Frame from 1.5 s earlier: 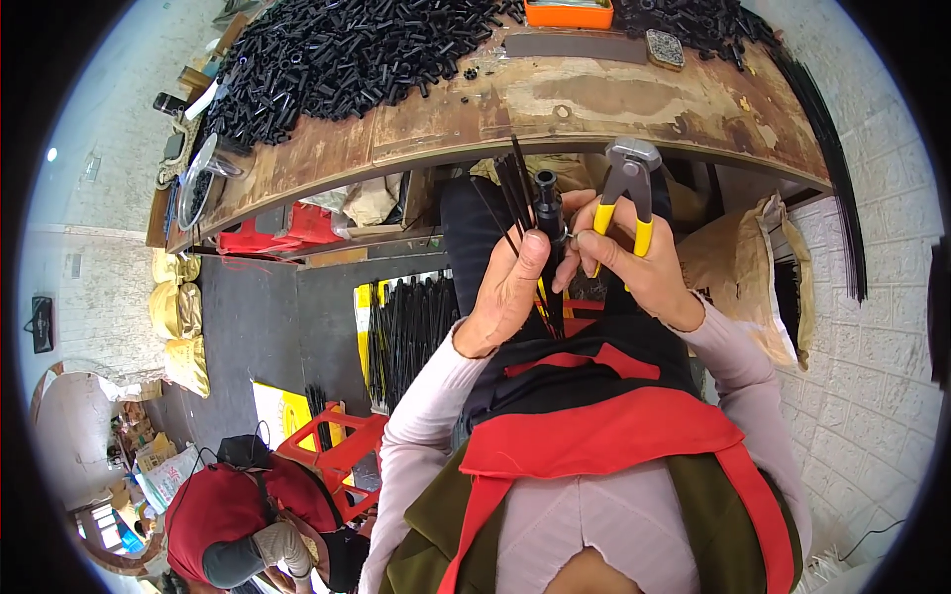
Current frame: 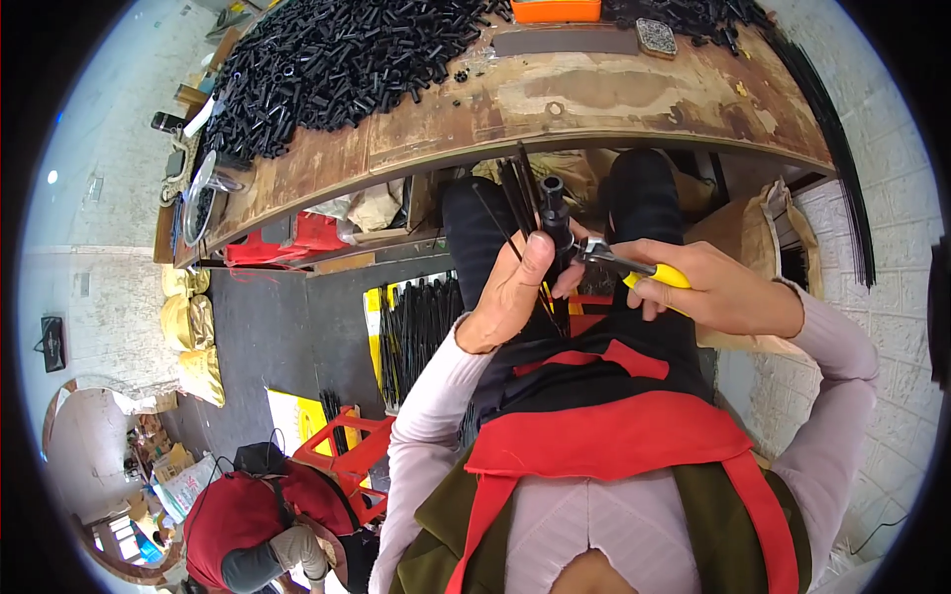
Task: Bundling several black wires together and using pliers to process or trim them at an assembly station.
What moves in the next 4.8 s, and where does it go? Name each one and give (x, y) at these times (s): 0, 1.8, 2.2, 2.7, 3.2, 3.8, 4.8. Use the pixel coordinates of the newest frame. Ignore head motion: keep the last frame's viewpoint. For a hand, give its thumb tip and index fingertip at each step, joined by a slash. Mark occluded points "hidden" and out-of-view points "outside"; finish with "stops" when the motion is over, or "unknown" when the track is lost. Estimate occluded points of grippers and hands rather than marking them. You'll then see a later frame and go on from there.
yellow-handled pliers: (624, 264) (677, 103) stops
wired bundle of black ribs: (544, 249) (694, 206) (601, 263) (605, 265) (601, 266) (541, 237) (507, 216)
small black plastic cap: (461, 76) (461, 76) (461, 76) (461, 76) (461, 76) (461, 76) (481, 131)
left hand: (539, 235)/(589, 246) (486, 189)/(520, 179) (580, 246)/(592, 244) (595, 250)/(590, 234) (598, 255)/(577, 241) (541, 241)/(540, 228) (514, 200)/(512, 179)
right hand: (639, 289)/(616, 264) (793, 237)/(810, 211) (606, 284)/(620, 262) (606, 258)/(612, 237) (610, 264)/(625, 238) (557, 226)/(574, 201) (491, 124)/(482, 126)

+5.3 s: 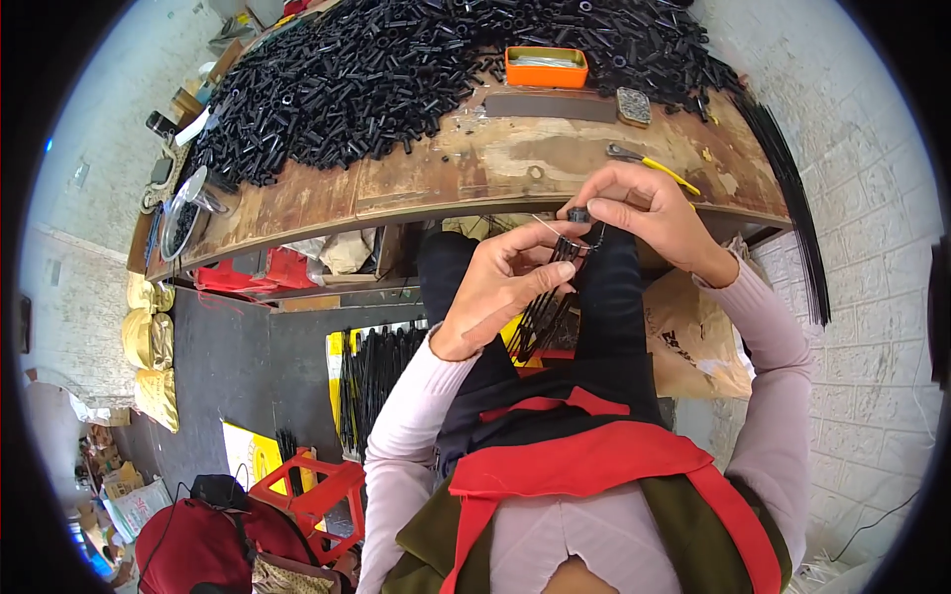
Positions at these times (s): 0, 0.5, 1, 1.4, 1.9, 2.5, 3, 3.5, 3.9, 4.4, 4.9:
wired bundle of black ribs: (547, 301) (596, 311) (607, 311) (613, 308) (622, 293) (606, 289) (520, 273) (487, 270) (491, 275) (500, 287) (497, 256)
small black plastic cap: (578, 215) (637, 234) (651, 243) (643, 248) (660, 241) (634, 222) (468, 214) (434, 207) (449, 211) (469, 223) (469, 211)
left hand: (575, 271)/(581, 233) (624, 278)/(632, 251) (633, 276)/(639, 257) (630, 280)/(631, 266) (633, 257)/(638, 256) (619, 247)/(615, 247) (505, 238)/(450, 193) (458, 228)/(433, 199) (467, 226)/(457, 205) (487, 231)/(479, 197) (477, 216)/(482, 197)
right hand: (591, 209)/(581, 202) (651, 235)/(644, 226) (664, 245)/(659, 238) (657, 254)/(660, 243) (662, 263)/(673, 239) (638, 249)/(645, 222) (526, 289)/(515, 274) (488, 280)/(485, 276) (489, 278)/(491, 271) (494, 284)/(496, 274) (623, 210)/(635, 210)

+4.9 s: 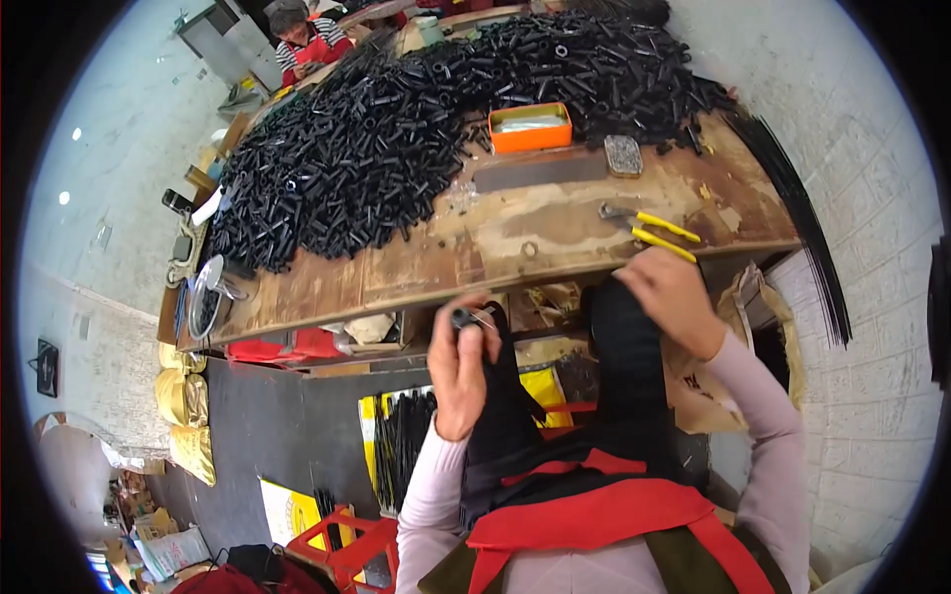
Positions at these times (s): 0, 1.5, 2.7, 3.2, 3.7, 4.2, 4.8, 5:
yellow-handled pliers: (646, 227) (565, 384) (614, 404) (617, 385) (585, 401) (574, 399) (575, 401) (580, 406)
wired bundle of black ribs: (493, 356) (510, 425) (559, 423) (562, 399) (527, 414) stops
small black plastic cap: (462, 318) (478, 399) (546, 407) (546, 384) (508, 398) (502, 388) (508, 390) (511, 401)
left hand: (469, 322)/(476, 298) (505, 408)/(508, 354) (572, 420)/(576, 362) (565, 398)/(583, 355) (530, 401)/(539, 364) (526, 408)/(539, 366) (531, 409)/(520, 396) (529, 404)/(532, 388)
right hand: (621, 285)/(634, 282) (587, 378)/(551, 345) (633, 429)/(619, 388) (642, 418)/(625, 380) (610, 428)/(600, 399) (588, 424)/(587, 397) (590, 426)/(606, 428) (595, 422)/(610, 420)

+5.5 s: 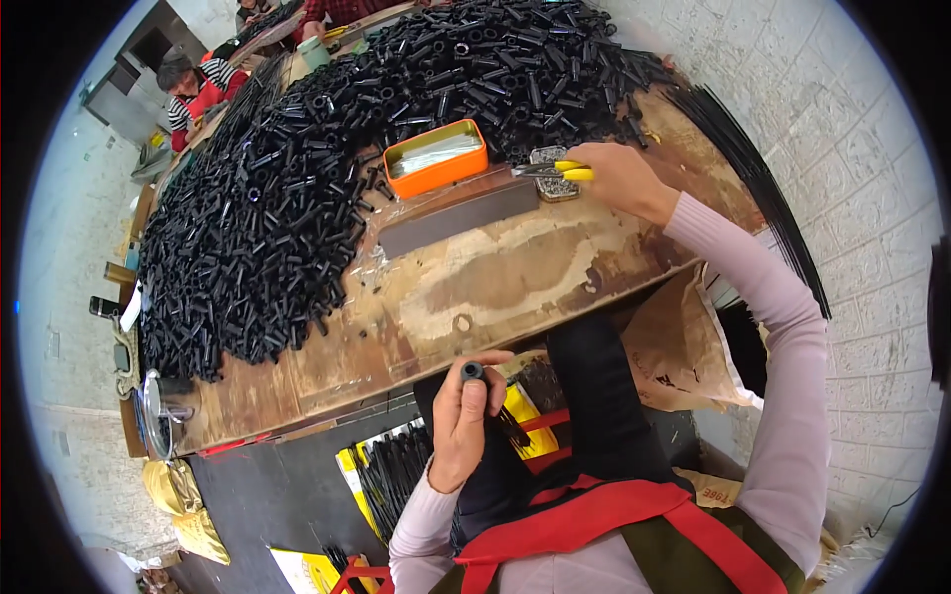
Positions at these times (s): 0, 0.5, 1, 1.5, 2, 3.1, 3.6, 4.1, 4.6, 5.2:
yellow-handled pliers: (556, 171) (546, 136) (581, 195) (566, 340) (619, 431) (565, 435) (536, 416) (573, 484) (570, 495) (609, 249)
wired bundle of black ribs: (501, 416) (512, 447) (490, 523) (511, 509) (534, 501) (510, 502) (498, 505) (510, 504) (509, 512) (289, 553)
small black plastic cap: (473, 371) (505, 417) (472, 497) (500, 482) (525, 469) (492, 469) (485, 472) (502, 475) (502, 490) (127, 555)
left hand: (475, 382)/(498, 358) (512, 423)/(531, 401) (481, 510)/(503, 474) (510, 496)/(527, 461) (513, 492)/(543, 424) (478, 493)/(512, 420) (465, 496)/(493, 415) (484, 493)/(522, 471) (485, 514)/(521, 479) unknown
right hand: (582, 180)/(570, 167) (555, 162)/(560, 157) (556, 214)/(547, 214) (547, 378)/(536, 379) (567, 461)/(566, 453) (526, 476)/(518, 465) (525, 463)/(526, 451) (582, 496)/(557, 469) (582, 508)/(579, 493) (605, 270)/(611, 242)

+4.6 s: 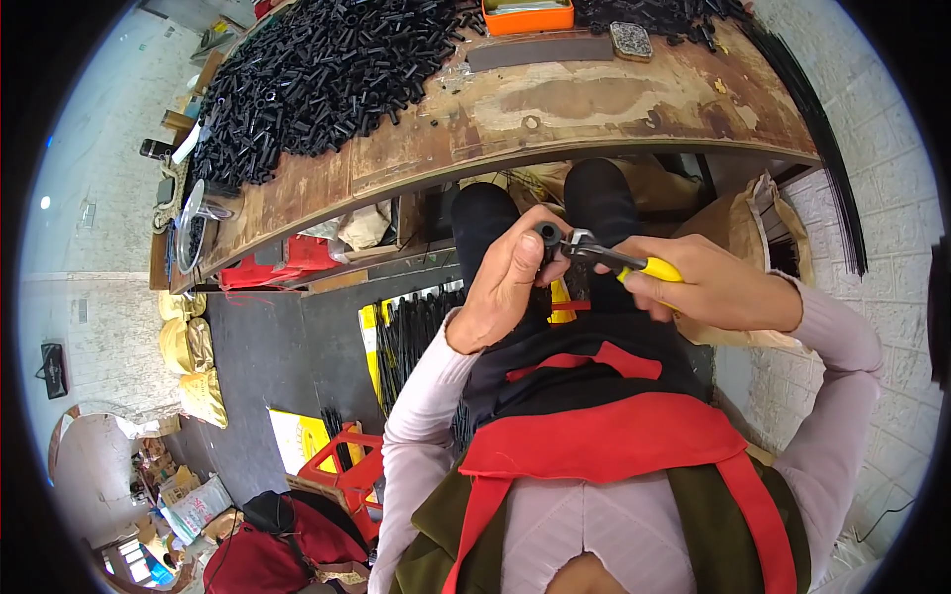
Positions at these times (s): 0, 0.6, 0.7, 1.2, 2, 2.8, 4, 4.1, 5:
yellow-handled pliers: (617, 260) (671, 113) (700, 86) (705, 97) (690, 106) stops
wired bundle of black ribs: (550, 267) (289, 308) (317, 359) hidden hidden hidden hidden hidden hidden
small black plastic cap: (548, 235) (107, 276) hidden hidden hidden hidden hidden hidden hidden
loose bunch of black ribs: hidden hidden hidden hidden hidden (815, 45) (405, 97) (413, 96) (494, 58)
single black rib: hidden hidden hidden hidden hidden hidden outside outside (795, 78)
left hand: (529, 237)/(566, 248) (72, 255)/(78, 208) (169, 253)/(180, 224) (418, 265)/(409, 248) (551, 236)/(560, 230) (568, 243)/(580, 238) (439, 106)/(468, 112) (442, 104)/(470, 111) (511, 108)/(524, 120)
right hand: (628, 279)/(622, 278) (666, 127)/(674, 109) (699, 106)/(706, 87) (706, 112)/(706, 91) (797, 124)/(805, 122) (809, 50)/(819, 66) outside outside (785, 79)/(802, 62)

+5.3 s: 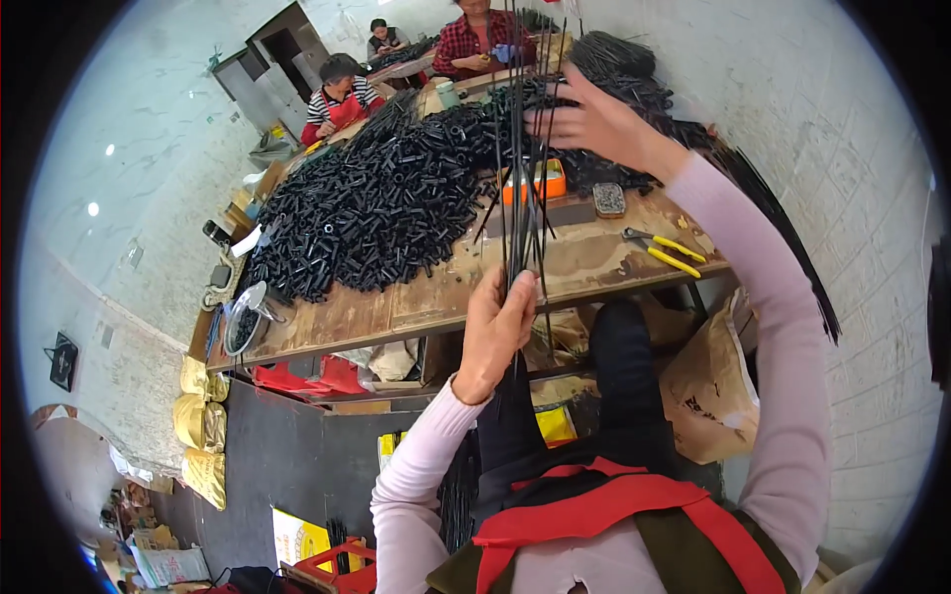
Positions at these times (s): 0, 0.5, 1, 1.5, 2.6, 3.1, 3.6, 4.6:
loose bunch of black ribs: (519, 238) (524, 281) (528, 284) (519, 280) (485, 284) (507, 278) (513, 284) (517, 277)
left hand: (528, 277)/(535, 282) (527, 296)/(555, 276) (541, 300)/(555, 278) (524, 293)/(533, 283) (493, 296)/(515, 287) (513, 293)/(534, 280) (516, 313)/(542, 303) (510, 266)/(546, 263)
right hand: (568, 73)/(540, 97) (505, 180)/(496, 193) (524, 214)/(540, 222) (537, 211)/(535, 210) (635, 161)/(627, 170) (536, 169)/(541, 187) (513, 150)/(502, 159) (492, 171)/(468, 180)

